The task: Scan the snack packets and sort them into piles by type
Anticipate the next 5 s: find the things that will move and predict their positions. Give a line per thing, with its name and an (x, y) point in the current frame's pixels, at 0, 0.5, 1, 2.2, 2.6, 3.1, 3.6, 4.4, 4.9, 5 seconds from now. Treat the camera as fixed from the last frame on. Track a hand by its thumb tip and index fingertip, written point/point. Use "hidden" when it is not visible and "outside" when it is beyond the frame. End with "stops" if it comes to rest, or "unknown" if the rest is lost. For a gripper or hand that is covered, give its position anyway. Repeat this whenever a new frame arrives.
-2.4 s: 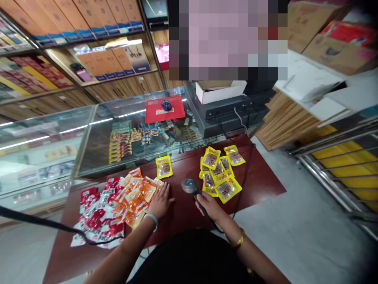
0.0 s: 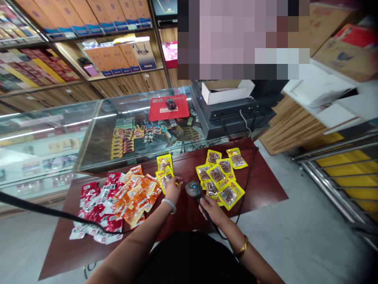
handheld barcode scanner: (194, 191) (215, 190) (191, 187) (214, 192) (220, 191) (195, 188) (167, 203) (196, 194) (217, 187) (215, 188)
yellow snack packet: (204, 173) (207, 171) hidden (164, 210) stops
yellow snack packet: (217, 175) (217, 175) (217, 175) (217, 175) (216, 172) (183, 182) (161, 190) (161, 192) (162, 209) (162, 209)
left hand: (181, 182)/(180, 179) (202, 172)/(202, 173) unknown
right hand: (201, 199)/(201, 204) (221, 199)/(217, 203) (197, 194)/(198, 199) (220, 201)/(217, 206) (227, 200)/(222, 202) (201, 195)/(203, 201) (174, 210)/(175, 212) (203, 201)/(206, 206) (225, 193)/(226, 201) (222, 194)/(224, 201)

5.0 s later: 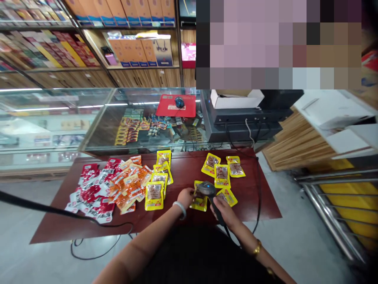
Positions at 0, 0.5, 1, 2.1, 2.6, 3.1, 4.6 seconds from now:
handheld barcode scanner: (207, 190) (169, 196) (160, 192) (216, 174) (196, 170) (162, 178) (230, 185)
yellow snack packet: (200, 196) (155, 193) (146, 187) (150, 180) (150, 180) hidden hidden
yellow snack packet: (210, 164) (210, 164) (210, 164) (211, 160) (187, 169) (152, 178) (148, 178)
left hand: (196, 196)/(196, 194) (158, 203)/(157, 204) (145, 190)/(147, 189) (209, 169)/(203, 163) (185, 175)/(183, 174) (152, 185)/(149, 184) (220, 175)/(217, 174)
right hand: (213, 197)/(214, 205) (176, 202)/(177, 205) (165, 199)/(167, 200) (220, 182)/(220, 189) (200, 177)/(201, 184) (166, 184)/(169, 189) (236, 194)/(231, 200)

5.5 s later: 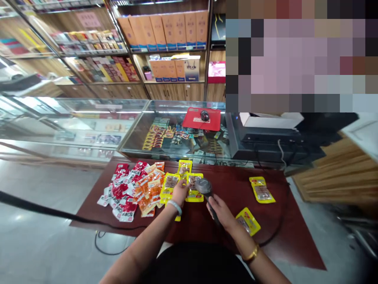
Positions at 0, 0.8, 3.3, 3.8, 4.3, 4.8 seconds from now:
handheld barcode scanner: (204, 188) (207, 189) (191, 193) (220, 192) (268, 204) (267, 206)
yellow snack packet: (194, 186) (175, 172) hidden hidden hidden hidden
yellow snack packet: (247, 222) (247, 222) (175, 177) (174, 172) stops
yellow snack packet: (262, 190) (262, 190) (262, 190) (262, 190) (262, 190) (254, 186)
left hand: (189, 184)/(187, 186) (171, 173)/(171, 167) (170, 188)/(167, 182) (195, 183)/(193, 178) (252, 187)/(251, 188) (249, 180)/(247, 182)
right hand: (209, 197)/(210, 204) (212, 199)/(213, 207) (196, 201)/(196, 206) (226, 203)/(224, 210) (275, 215)/(264, 218) (275, 217)/(264, 220)

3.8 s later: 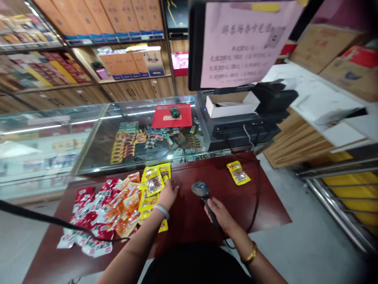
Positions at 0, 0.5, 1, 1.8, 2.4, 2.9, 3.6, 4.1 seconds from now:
handheld barcode scanner: (201, 190) (245, 187) (245, 189) (163, 208) (160, 213) (164, 208) (205, 188) (221, 184)
yellow snack packet: (238, 173) (238, 173) (233, 172) (153, 199) (148, 198) (169, 187) (195, 174) hidden
left hand: (177, 187)/(174, 182) (232, 174)/(231, 175) (228, 168)/(227, 171) (149, 191)/(146, 198) (144, 194)/(140, 202) unknown
right hand: (208, 199)/(208, 206) (252, 196)/(244, 200) (252, 198)/(245, 202) (169, 217)/(171, 219) (164, 223)/(168, 222) (169, 218)/(171, 219) (210, 197)/(211, 204) (226, 192)/(225, 200)

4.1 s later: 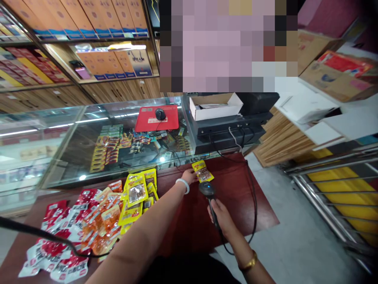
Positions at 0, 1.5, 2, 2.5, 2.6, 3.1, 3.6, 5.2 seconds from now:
handheld barcode scanner: (207, 191) (186, 200) (210, 195) (206, 195) (202, 197) (181, 207) (179, 212) (192, 204)
yellow snack packet: hidden (132, 211) (132, 211) (132, 211) (132, 211) (133, 216) (129, 221) (204, 186)
yellow snack packet: (136, 191) hidden (202, 175) (197, 177) stops
right hand: (212, 199)/(211, 208) (191, 211)/(193, 215) (215, 205)/(214, 210) (211, 206)/(211, 211) (207, 207)/(208, 212) (186, 217)/(190, 222) (185, 223)/(189, 228) (196, 213)/(199, 219)

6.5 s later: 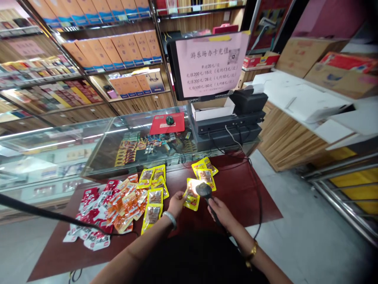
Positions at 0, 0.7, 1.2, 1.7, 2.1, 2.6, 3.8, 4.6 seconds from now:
handheld barcode scanner: (204, 191) (214, 192) (185, 201) (186, 205) (213, 198) (226, 201) (171, 200) (206, 201)
yellow snack packet: hidden hidden hidden hidden (157, 200) (157, 200) (159, 204) (199, 199)
yellow snack packet: (152, 216) (152, 216) (152, 220) (166, 215) (203, 199) (218, 194) (218, 199) (218, 199)
yellow snack packet: (192, 194) (213, 184) (217, 184) stops
left hand: (189, 195)/(186, 198) (210, 195)/(207, 190) (154, 225)/(141, 220) (165, 217)/(164, 219) (201, 201)/(202, 202) (219, 200)/(216, 202) (163, 206)/(161, 207) (201, 204)/(199, 203)
right hand: (209, 199)/(209, 205) (218, 199)/(219, 205) (189, 208)/(192, 213) (192, 213)/(193, 217) (218, 207)/(218, 212) (231, 209)/(231, 215) (175, 207)/(178, 212) (210, 209)/(211, 216)

